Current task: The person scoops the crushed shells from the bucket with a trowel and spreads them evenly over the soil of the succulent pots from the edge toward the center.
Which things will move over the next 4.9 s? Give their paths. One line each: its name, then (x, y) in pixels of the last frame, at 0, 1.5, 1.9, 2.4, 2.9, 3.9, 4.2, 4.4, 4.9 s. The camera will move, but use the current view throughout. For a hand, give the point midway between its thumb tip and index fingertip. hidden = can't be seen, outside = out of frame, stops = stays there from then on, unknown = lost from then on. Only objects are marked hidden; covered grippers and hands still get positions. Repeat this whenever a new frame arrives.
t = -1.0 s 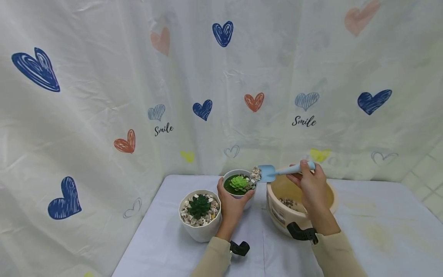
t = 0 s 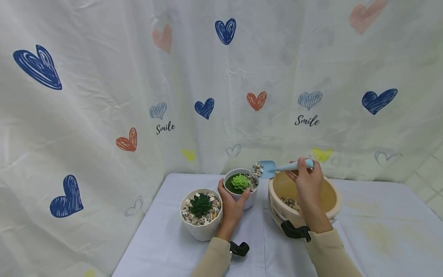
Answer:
right hand: (307, 159) (303, 158) (303, 158) (303, 157) (302, 157) (300, 157) (299, 156) stops

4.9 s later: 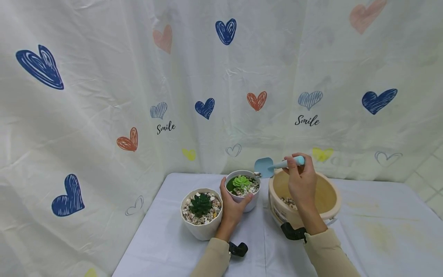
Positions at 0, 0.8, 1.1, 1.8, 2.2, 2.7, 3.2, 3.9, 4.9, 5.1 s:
light blue trowel: (276, 165) (273, 168) (273, 166) (276, 164) (300, 167) (314, 185) (309, 193) (303, 197) stops
left hand: (244, 185) (242, 185) (241, 186) (235, 185) (248, 183) (280, 190) (282, 192) stops
right hand: (296, 156) (289, 158) (289, 158) (300, 156) (332, 163) (331, 172) (313, 178) (312, 181) (315, 180) (319, 177)

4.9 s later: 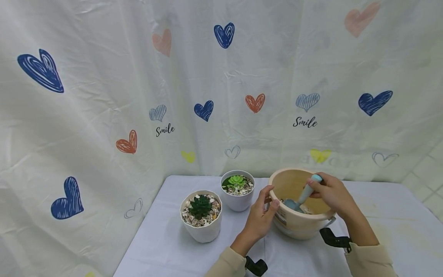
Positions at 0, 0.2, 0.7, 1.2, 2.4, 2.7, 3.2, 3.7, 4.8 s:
light blue trowel: (301, 199) (300, 197) (303, 190) (308, 186) (302, 171) (291, 169) (280, 169) stops
left hand: (282, 194) (282, 194) (282, 194) (281, 193) (254, 184) (249, 182) (244, 183) stops
right hand: (313, 181) (317, 178) (326, 172) (339, 172) (338, 162) (324, 162) (310, 163) stops

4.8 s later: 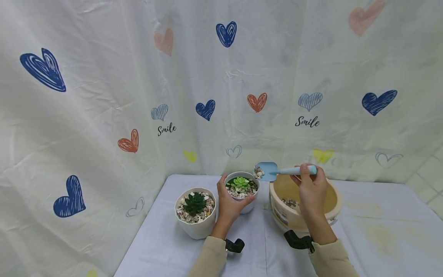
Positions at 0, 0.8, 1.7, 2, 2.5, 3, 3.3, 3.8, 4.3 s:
light blue trowel: (283, 172) (280, 172) (278, 171) (277, 170) (275, 171) (273, 172) (273, 172) stops
right hand: (310, 164) (304, 164) (302, 164) (299, 162) (294, 163) (291, 164) (291, 163) (288, 164) (284, 166)

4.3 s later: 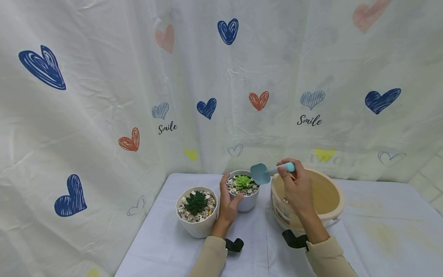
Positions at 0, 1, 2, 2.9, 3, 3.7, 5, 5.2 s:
light blue trowel: (271, 171) (290, 168) (310, 193) (297, 194) (299, 194) (303, 194) (320, 187) (321, 187)
left hand: (241, 184) (232, 182) (285, 191) stops
right hand: (286, 165) (319, 164) (310, 181) (304, 181) (306, 180) (317, 174) (357, 174) (359, 175)

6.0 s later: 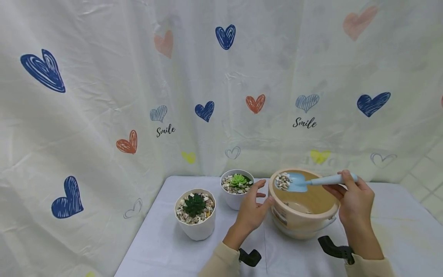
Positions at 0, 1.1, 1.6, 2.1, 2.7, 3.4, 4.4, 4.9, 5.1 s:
light blue trowel: (311, 182) (285, 170) (280, 172) stops
left hand: (276, 188) (243, 182) (242, 182) (243, 183) (242, 185) (242, 185) (240, 185) (238, 186) (236, 185)
right hand: (349, 170) (314, 163) (308, 163) (305, 163) (303, 162) (301, 162) stops

